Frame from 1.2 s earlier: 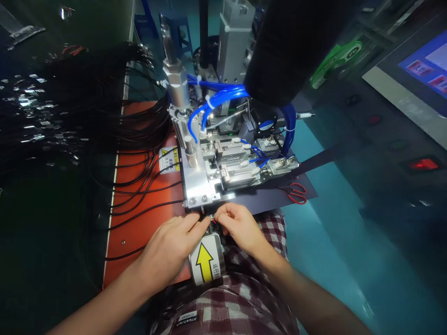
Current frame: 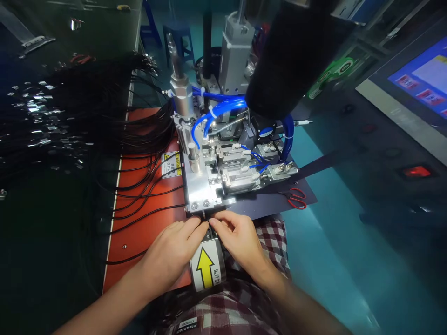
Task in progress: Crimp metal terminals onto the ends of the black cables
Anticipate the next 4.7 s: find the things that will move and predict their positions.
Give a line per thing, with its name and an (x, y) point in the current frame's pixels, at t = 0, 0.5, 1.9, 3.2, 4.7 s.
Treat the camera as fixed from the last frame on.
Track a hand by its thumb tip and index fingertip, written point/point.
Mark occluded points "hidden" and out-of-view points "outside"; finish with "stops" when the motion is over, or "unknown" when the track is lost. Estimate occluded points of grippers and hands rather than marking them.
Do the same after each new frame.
left hand: (195, 235)/(208, 226) (194, 236)/(207, 227) (195, 235)/(209, 229) (187, 240)/(206, 227) (191, 238)/(206, 226)

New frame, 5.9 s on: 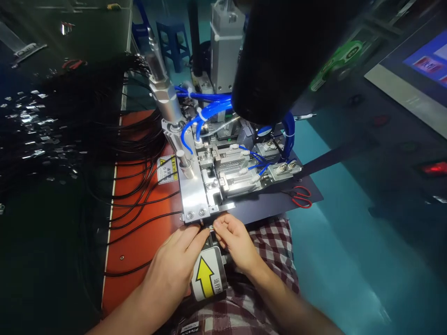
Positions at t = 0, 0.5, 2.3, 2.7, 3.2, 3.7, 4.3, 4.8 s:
black cable with colored wire ends: (129, 271) (106, 297) (128, 240) stops
black cable with colored wire ends: hidden hidden hidden (100, 300) (113, 287) (113, 287) (106, 295) (109, 286)
left hand: (194, 251)/(210, 232) (167, 277)/(178, 247) unknown
right hand: (214, 220)/(218, 231) (213, 225)/(216, 232) (238, 240)/(239, 245) (217, 257)/(216, 252) (236, 245)/(227, 249) (218, 259)/(223, 267) (220, 265)/(213, 264) (214, 276)/(213, 277)

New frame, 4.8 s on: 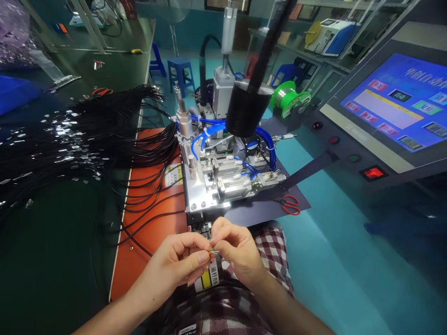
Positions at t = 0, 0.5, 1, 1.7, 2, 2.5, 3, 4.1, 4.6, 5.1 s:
black cable with colored wire ends: (138, 245) (139, 247) (137, 250) (134, 253) (133, 251) (135, 250) (136, 252) stops
left hand: (211, 250)/(211, 258) (211, 250)/(213, 257) (210, 244)/(208, 249) (209, 235)/(207, 237) (208, 238)/(207, 240) (209, 238)/(206, 241) (214, 250)/(212, 255) (209, 239)/(206, 245) stops
right hand: (214, 244)/(213, 245) (225, 240)/(213, 238) (226, 234)/(217, 237) (210, 243)/(212, 252) (218, 232)/(218, 233) (214, 236)/(217, 243) (212, 238)/(218, 249) (210, 241)/(212, 244) stops

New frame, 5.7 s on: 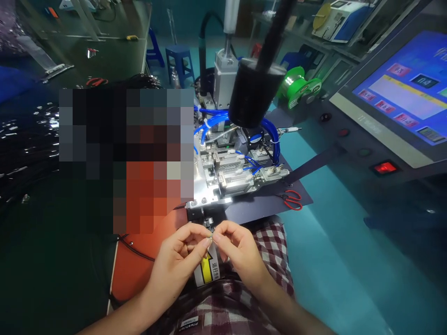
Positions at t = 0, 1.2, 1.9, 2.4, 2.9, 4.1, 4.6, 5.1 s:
black cable with colored wire ends: (136, 251) (142, 236) stops
left hand: (213, 241)/(211, 239) (198, 229)/(207, 221) stops
right hand: (212, 234)/(217, 242) (215, 215)/(219, 224) (216, 216)/(219, 224) (219, 215)/(220, 221) (217, 216)/(218, 221) (215, 214)/(216, 221) (218, 221)/(218, 226) (216, 213)/(217, 222)

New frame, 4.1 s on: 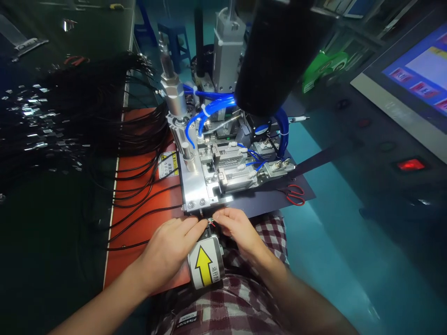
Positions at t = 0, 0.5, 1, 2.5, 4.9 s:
black cable with colored wire ends: (131, 247) (132, 246) (131, 247) (129, 252) (129, 226)
left hand: (198, 231)/(207, 223) (197, 232)/(208, 224) (197, 233)/(207, 224) (195, 236)/(206, 224) (118, 320)/(142, 308)
right hand: (214, 215)/(215, 222) (218, 222)/(217, 228) (215, 214)/(216, 223) (212, 212)/(215, 223) (245, 224)/(243, 236)

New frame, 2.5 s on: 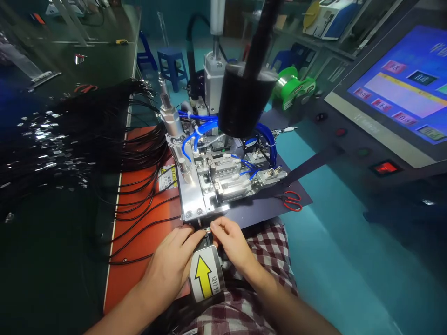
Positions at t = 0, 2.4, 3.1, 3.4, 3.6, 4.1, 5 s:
black cable with colored wire ends: (133, 261) (135, 232) stops
black cable with colored wire ends: hidden (142, 316) (128, 271) (131, 260) stops
left hand: (194, 245)/(205, 233) (121, 332)/(144, 319) (212, 261)/(218, 265) (210, 250)/(214, 255) (208, 247)/(212, 252) (209, 245)/(209, 237) (211, 248)/(210, 248)
right hand: (211, 221)/(214, 232) (242, 231)/(241, 243) (222, 252)/(218, 242) (221, 242)/(218, 240) (215, 245)/(217, 241) (209, 248)/(213, 254) (211, 249)/(215, 259)

